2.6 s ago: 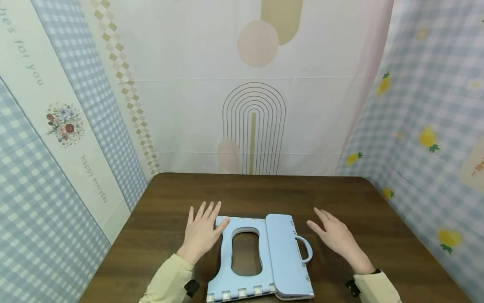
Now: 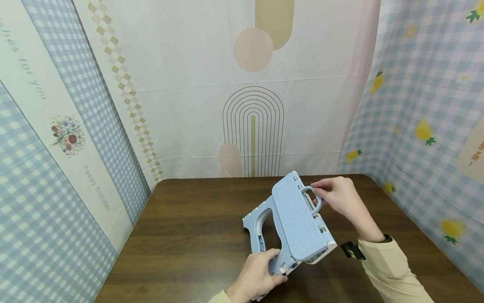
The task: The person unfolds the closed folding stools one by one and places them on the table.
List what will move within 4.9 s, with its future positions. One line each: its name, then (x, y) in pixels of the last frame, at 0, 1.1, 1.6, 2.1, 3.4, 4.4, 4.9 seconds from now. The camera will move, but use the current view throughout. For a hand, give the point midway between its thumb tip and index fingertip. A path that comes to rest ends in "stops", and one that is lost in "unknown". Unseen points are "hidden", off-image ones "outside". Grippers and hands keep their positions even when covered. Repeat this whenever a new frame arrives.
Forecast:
light blue and white folding stool: (287, 231) (281, 223) (281, 217) (280, 217) (257, 221) (259, 221) (262, 215)
left hand: (286, 266) (287, 254) (286, 250) (284, 249) (263, 250) (264, 251) (267, 244)
right hand: (314, 188) (285, 175) (279, 173) (284, 175) (259, 245) (260, 247) (264, 241)

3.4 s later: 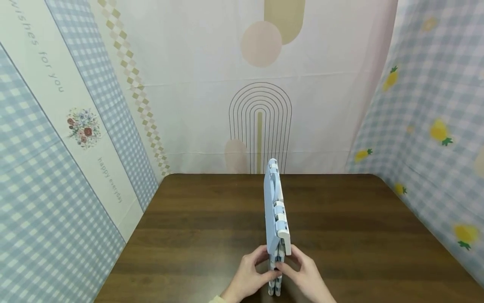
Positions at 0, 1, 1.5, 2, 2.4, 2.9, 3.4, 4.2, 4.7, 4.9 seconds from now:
light blue and white folding stool: (276, 226) (277, 227) (281, 221) (278, 219) (277, 219) (275, 216) (272, 219) (284, 220) (285, 221) (282, 225)
left hand: (282, 258) (283, 259) (287, 252) (277, 251) (267, 249) (261, 245) (256, 246) (270, 185) (278, 185) (277, 189)
right hand: (277, 252) (279, 255) (283, 249) (289, 245) (294, 242) (296, 239) (296, 241) (290, 181) (286, 183) (286, 186)

